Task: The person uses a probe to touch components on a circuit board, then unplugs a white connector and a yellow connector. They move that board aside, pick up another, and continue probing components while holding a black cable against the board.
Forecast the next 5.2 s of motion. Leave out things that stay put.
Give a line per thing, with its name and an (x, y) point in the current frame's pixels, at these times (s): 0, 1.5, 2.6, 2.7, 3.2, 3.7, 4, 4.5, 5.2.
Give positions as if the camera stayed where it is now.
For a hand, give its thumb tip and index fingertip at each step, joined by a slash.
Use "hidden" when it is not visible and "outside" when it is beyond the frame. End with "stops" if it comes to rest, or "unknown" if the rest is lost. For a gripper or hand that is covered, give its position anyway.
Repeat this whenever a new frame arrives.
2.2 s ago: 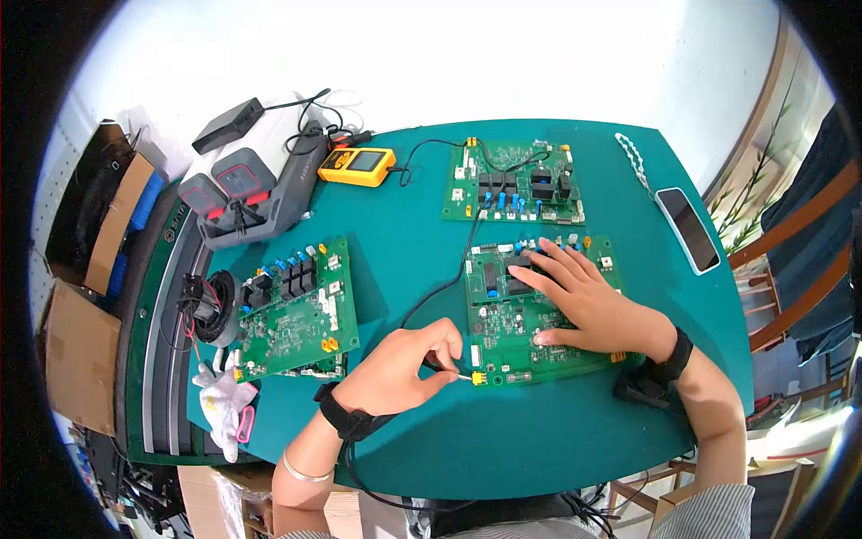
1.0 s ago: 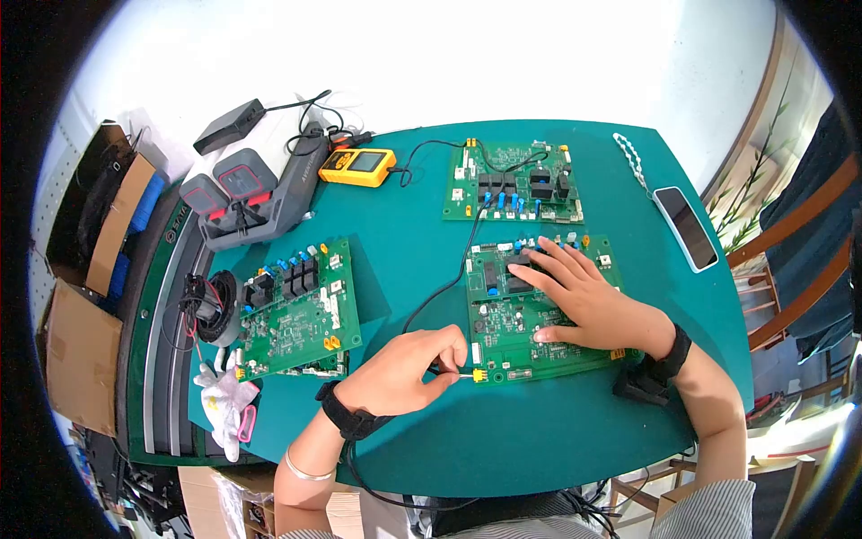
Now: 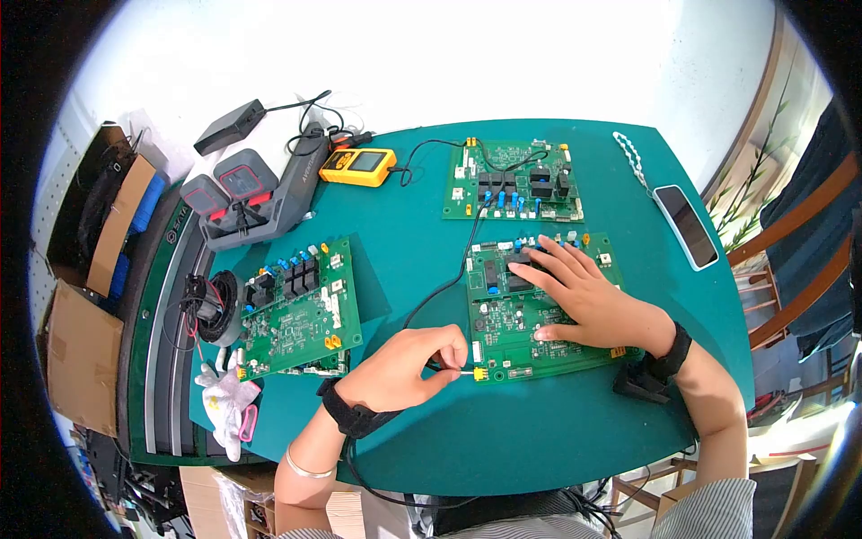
black cabled test probe: (439, 367) (446, 353) (449, 329) (451, 329) (478, 343) (489, 343) (493, 337) (495, 334) (527, 331)
left hand: (455, 377)/(456, 361) (455, 368)/(464, 355) (415, 319)/(428, 286) (420, 320)/(426, 277) (452, 351)/(470, 322) (455, 370)/(489, 353) (456, 370)/(490, 348) (460, 375)/(499, 343) (466, 387)/(501, 366)

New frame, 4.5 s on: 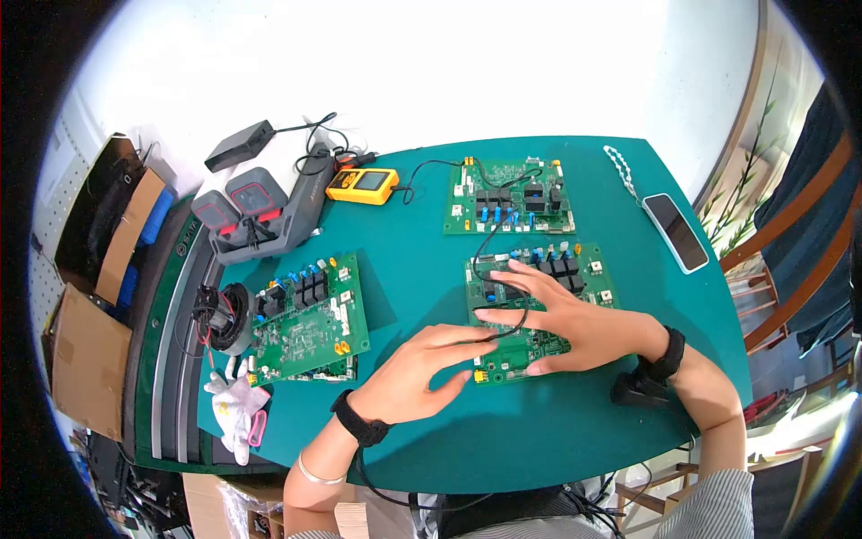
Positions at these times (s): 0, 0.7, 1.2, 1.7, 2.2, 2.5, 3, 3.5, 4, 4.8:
black cabled test probe: (493, 337) (522, 332) (514, 340) (506, 343) stops
left hand: (462, 375)/(496, 345) (467, 387)/(499, 366) (467, 382)/(493, 368) stops
right hand: (529, 375)/(485, 317) (521, 349)/(517, 345) (514, 356)/(516, 352) (506, 365)/(515, 358) (508, 363)/(512, 357) (510, 359)/(510, 353) stops

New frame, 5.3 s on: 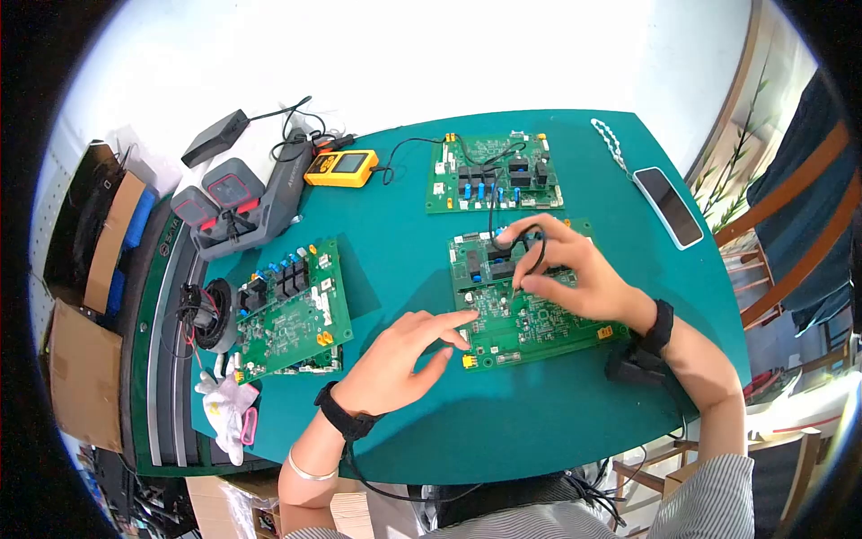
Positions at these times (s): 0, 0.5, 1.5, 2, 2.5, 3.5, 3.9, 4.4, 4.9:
left hand: (442, 354)/(475, 309) (439, 354)/(477, 318) (438, 354)/(479, 320) (439, 354)/(478, 327) (441, 354)/(478, 328) (441, 356)/(478, 330) (442, 356)/(477, 333) stops
right hand: (524, 288)/(519, 288) (518, 286)/(511, 283) (515, 286)/(510, 284) (516, 284)/(510, 282) (517, 285)/(512, 282) (516, 286)/(511, 282) (515, 286)/(512, 281) (517, 277)/(516, 278) (516, 275)/(517, 270)

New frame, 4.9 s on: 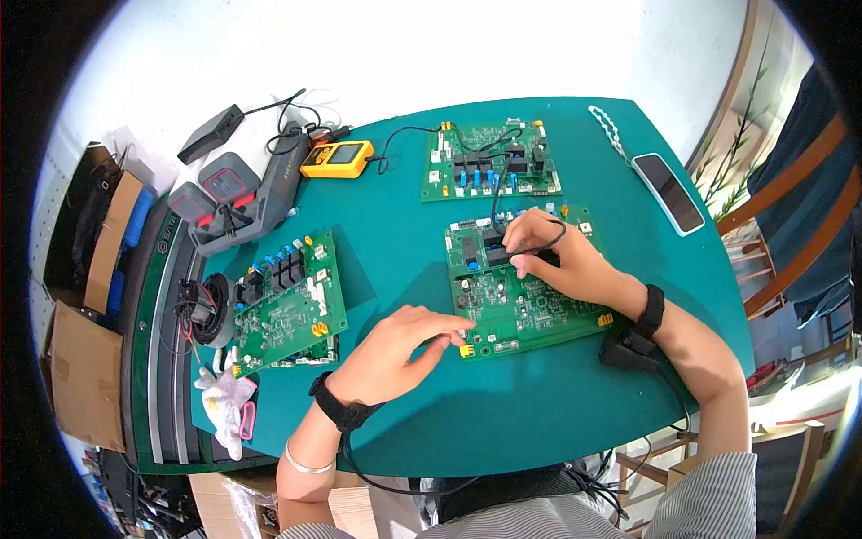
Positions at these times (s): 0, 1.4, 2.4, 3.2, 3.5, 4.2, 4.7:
black cabled test probe: (528, 251) (525, 259) (525, 256) (526, 259) (523, 265) (541, 230) (574, 213)
left hand: (439, 344)/(471, 324) (441, 344)/(470, 324) (440, 344)/(471, 323) (436, 345)/(470, 323) (436, 344)/(469, 323) (442, 348)/(473, 328) (452, 358)/(479, 339)
right hand: (513, 261)/(514, 256) (512, 273)/(505, 270) (513, 268)/(502, 267) (514, 271)/(508, 271) (513, 277)/(512, 274) (525, 237)/(520, 244) (571, 212)/(560, 209)

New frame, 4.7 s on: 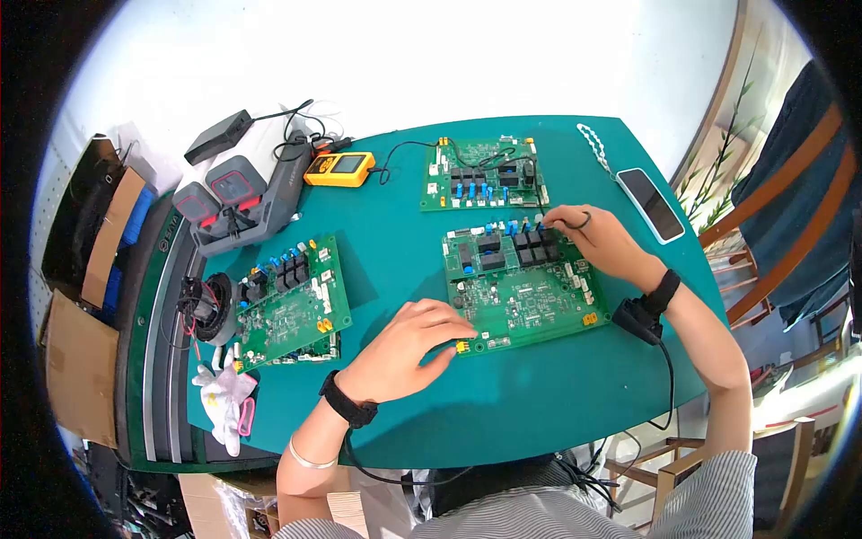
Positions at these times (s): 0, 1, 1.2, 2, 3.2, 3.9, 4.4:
black cabled test probe: (560, 222) (571, 282) (594, 226) (581, 324) (517, 389) (503, 406) (504, 405)
green circuit board: (523, 284) (501, 328) (502, 324) (486, 321) stops
left hand: (449, 353)/(474, 334) (443, 342)/(454, 318) (445, 355)/(460, 317) (441, 347)/(455, 312) (436, 348)/(453, 313) (439, 345)/(456, 314) (461, 372)/(491, 349)
right hand: (558, 221)/(548, 219) (559, 293)/(553, 297) (580, 243)/(575, 252) (580, 355)/(569, 347) (521, 390)/(519, 379) (507, 405)/(502, 395) (508, 405)/(505, 391)

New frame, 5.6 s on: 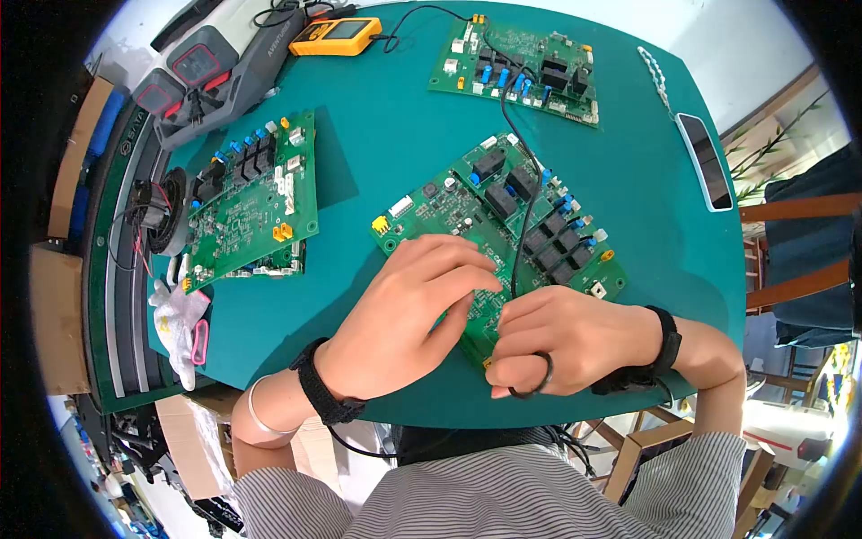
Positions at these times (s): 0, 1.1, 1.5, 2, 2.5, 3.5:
black cabled test probe: (509, 389) (525, 386) (521, 357) (522, 362) (518, 354) (518, 340)
right hand: (501, 388)/(519, 370) (518, 378)/(532, 367) (513, 372)/(510, 352) (511, 375)/(512, 355) (506, 375)/(516, 355) (508, 366)/(532, 341)

